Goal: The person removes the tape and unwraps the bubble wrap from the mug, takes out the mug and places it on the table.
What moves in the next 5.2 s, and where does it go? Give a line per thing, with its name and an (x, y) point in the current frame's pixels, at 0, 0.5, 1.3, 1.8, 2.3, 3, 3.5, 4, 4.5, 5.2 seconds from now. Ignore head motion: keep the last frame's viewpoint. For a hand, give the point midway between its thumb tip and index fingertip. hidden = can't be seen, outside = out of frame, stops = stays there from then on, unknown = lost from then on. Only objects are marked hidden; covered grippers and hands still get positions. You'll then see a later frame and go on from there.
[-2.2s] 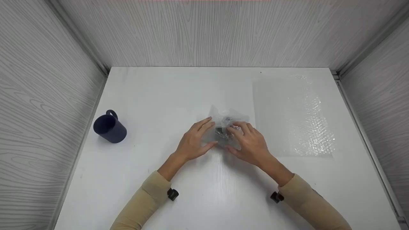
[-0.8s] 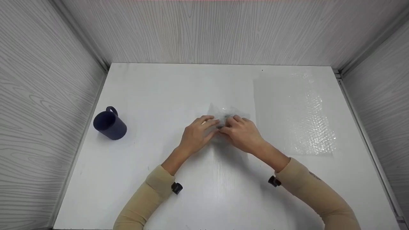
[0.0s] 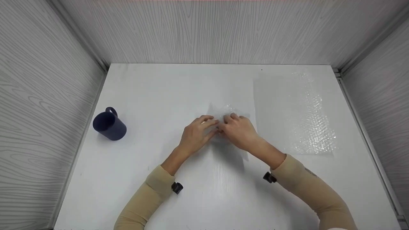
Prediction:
clear bubble wrap sheet: (223, 121) (222, 121) (223, 122) (224, 126) (225, 128) (226, 129) (228, 129) (229, 129) (230, 130) (233, 131)
right hand: (219, 127) (217, 127) (220, 127) (223, 132) (226, 131) (230, 130) (232, 129) (236, 128) (239, 127) (252, 127)

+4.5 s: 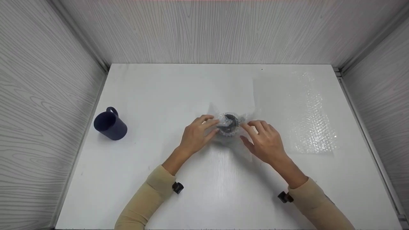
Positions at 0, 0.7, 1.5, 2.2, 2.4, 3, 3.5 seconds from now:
clear bubble wrap sheet: (230, 130) (233, 131) (236, 131) stops
right hand: (239, 127) (252, 127) (266, 127) (273, 128) (275, 128) (279, 131) (279, 132)

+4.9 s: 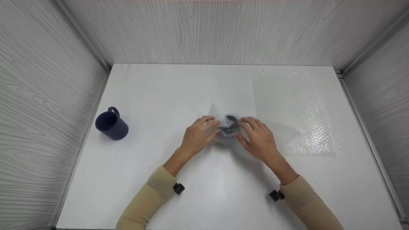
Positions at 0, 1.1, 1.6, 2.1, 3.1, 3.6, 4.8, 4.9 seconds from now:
left hand: (217, 124) (219, 120) (216, 116) (209, 112) (191, 107) (185, 107) (178, 113) (178, 113)

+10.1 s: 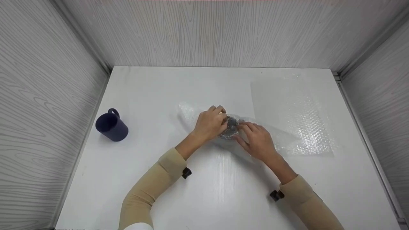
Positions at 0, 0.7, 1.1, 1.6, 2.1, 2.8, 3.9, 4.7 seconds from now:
clear bubble wrap sheet: (229, 132) (228, 133) (228, 133) (227, 134) (227, 136) (227, 139) stops
left hand: (223, 118) (220, 117) (217, 118) (213, 122) (209, 128) (203, 139) (197, 152) (201, 141)

